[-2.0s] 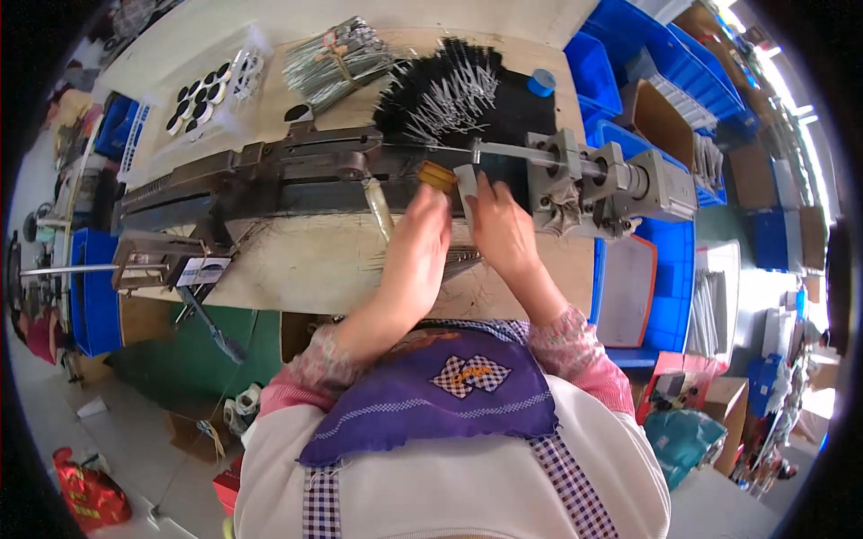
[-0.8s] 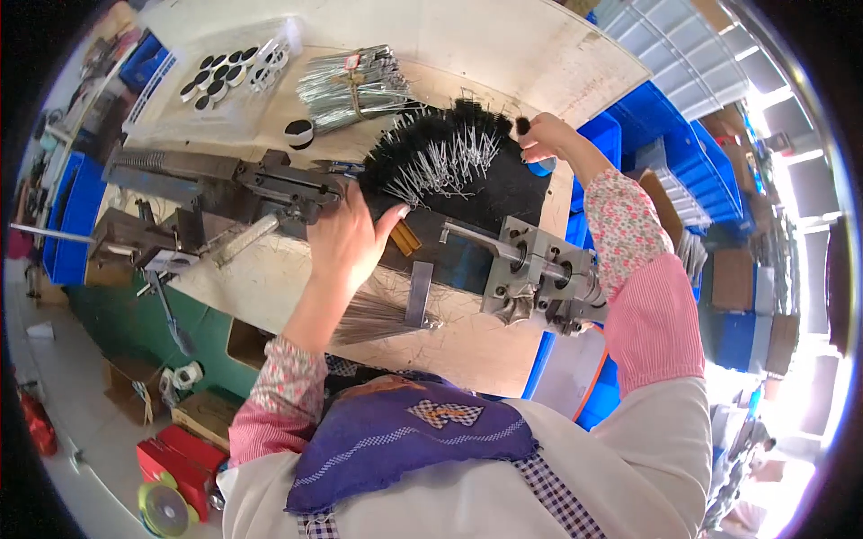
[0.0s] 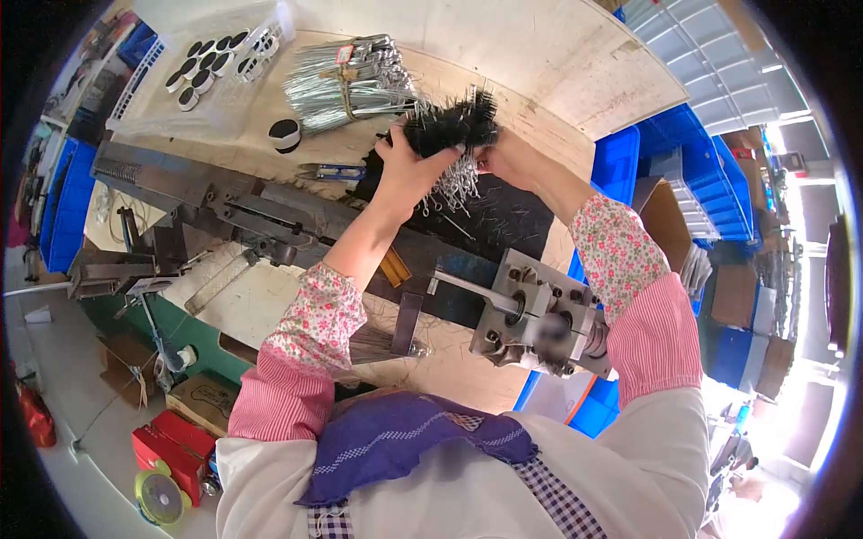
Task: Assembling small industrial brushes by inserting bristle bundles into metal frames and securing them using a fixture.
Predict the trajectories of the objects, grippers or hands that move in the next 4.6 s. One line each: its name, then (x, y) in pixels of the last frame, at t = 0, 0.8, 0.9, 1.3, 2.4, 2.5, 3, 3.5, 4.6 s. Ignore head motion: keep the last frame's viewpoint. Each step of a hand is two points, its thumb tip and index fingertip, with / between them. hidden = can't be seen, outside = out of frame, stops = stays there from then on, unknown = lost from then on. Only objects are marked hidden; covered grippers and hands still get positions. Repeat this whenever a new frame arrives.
bunch of black wire-stem brushes: (452, 146) (582, 336) (589, 350) (608, 391) (569, 405) (569, 405) hidden hidden hidden
paper-wrapped black bristle bundle: (285, 135) (285, 135) (285, 135) (285, 135) (285, 135) (285, 135) (229, 139) (154, 152) (133, 311)
left hand: (461, 150)/(411, 121) (748, 326)/(747, 299) (735, 378)/(740, 350) (608, 392)/(610, 364) (426, 434)/(437, 420) (287, 407)/(304, 386) (258, 391)/(272, 391) (177, 345)/(195, 332) (125, 334)/(130, 325)
right hand: (467, 139)/(463, 143) (731, 304)/(724, 299) (711, 364)/(704, 357) (601, 390)/(597, 385) (627, 367)/(631, 357) (676, 387)/(684, 377) (307, 130)/(289, 127) (137, 162)/(151, 125) (41, 250)/(49, 238)

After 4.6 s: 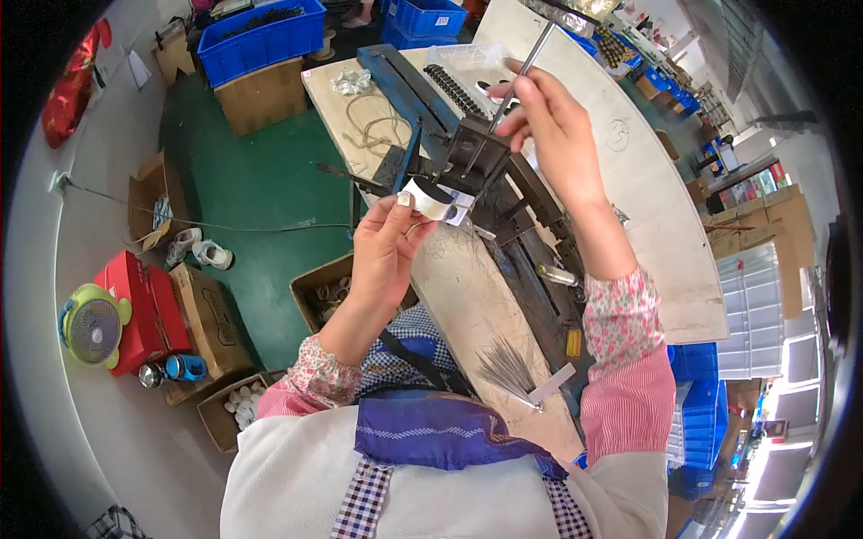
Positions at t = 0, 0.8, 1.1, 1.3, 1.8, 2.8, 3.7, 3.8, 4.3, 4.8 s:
paper-wrapped black bristle bundle: (429, 198) (468, 164) (469, 170) (470, 173) (458, 177) hidden hidden hidden hidden hidden
steel plunger rod: (522, 74) (512, 94) (509, 96) (515, 97) (525, 58) stops
left hand: (399, 198)/(409, 200) (455, 168)/(452, 168) (454, 165)/(453, 168) (451, 167)/(450, 172) (448, 171)/(442, 171) (441, 189)/(398, 125) (531, 258)/(548, 230) (581, 239)/(598, 225) (596, 184)/(588, 168) (593, 187)/(580, 195)
right hand: (526, 85)/(509, 82) outside/(519, 10) (521, 15)/(499, 32) (531, 41)/(509, 45) (602, 154)/(577, 138) (659, 377)/(655, 361) (619, 269)/(631, 266) (614, 251)/(624, 253) (605, 249)/(600, 249) (598, 245)/(597, 241)

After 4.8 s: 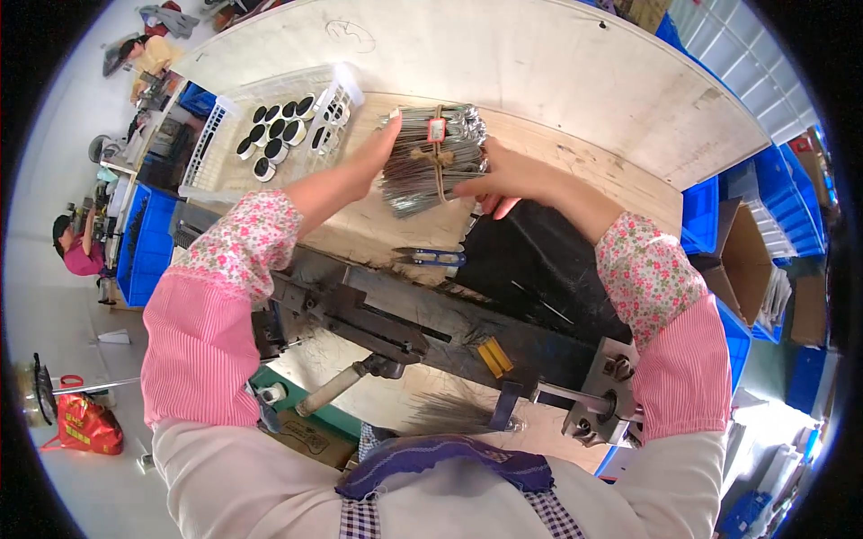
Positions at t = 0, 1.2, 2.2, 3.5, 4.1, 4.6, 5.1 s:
flat metal strip tool: (504, 406) (504, 406) (504, 406) (504, 406) (533, 407) hidden hidden
handful of folded metal wires: hidden hidden (482, 134) (445, 438) (433, 436) stops
left hand: (395, 114)/(407, 126) (467, 185)/(472, 93) (470, 189)/(457, 95) (460, 426)/(461, 385) (463, 428)/(465, 376) (435, 416)/(441, 396) (402, 441)/(411, 436)
right hand: (454, 183)/(471, 158) (453, 120)/(476, 114) (474, 105)/(497, 113) (464, 382)/(477, 377) (531, 425)/(543, 422) (492, 186)/(512, 177) (646, 357)/(653, 355)

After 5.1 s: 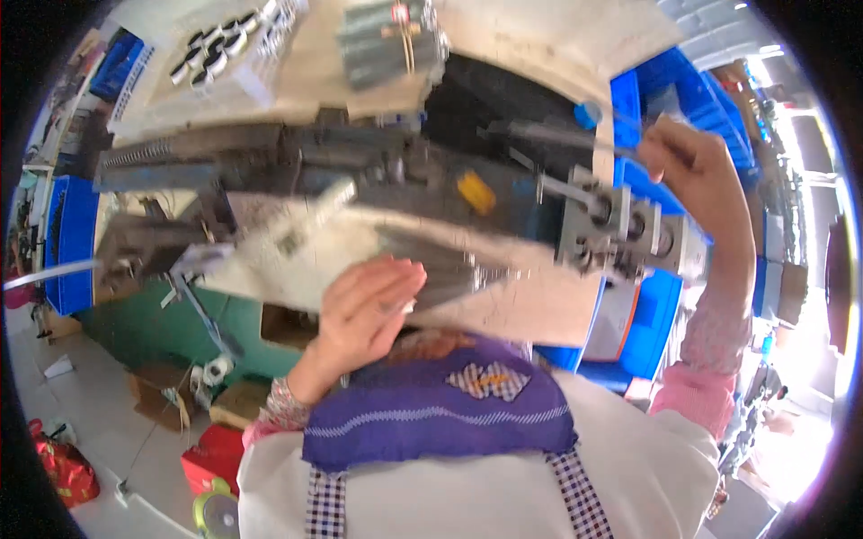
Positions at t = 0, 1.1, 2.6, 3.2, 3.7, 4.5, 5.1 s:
flat metal strip tool: hidden (590, 265) hidden hidden hidden hidden (491, 170)
sliding fixture clamp with lever handle: (317, 216) (317, 216) (341, 209) (413, 218) (427, 229) (416, 208) (413, 229)
single folded metal wire: hidden (553, 253) (452, 134) (487, 167) stops
left hand: (402, 303)/(419, 277) (524, 273)/(541, 240) (320, 149)/(377, 183) (440, 233)/(432, 212) (454, 243)/(446, 220) (439, 214)/(423, 198) (281, 290)/(263, 286)
right hand: (635, 150)/(639, 154) (577, 257)/(574, 241) (447, 146)/(443, 135) (450, 9)/(459, 27) (401, 10)/(400, 34) (498, 206)/(510, 199) (492, 178)/(502, 173)

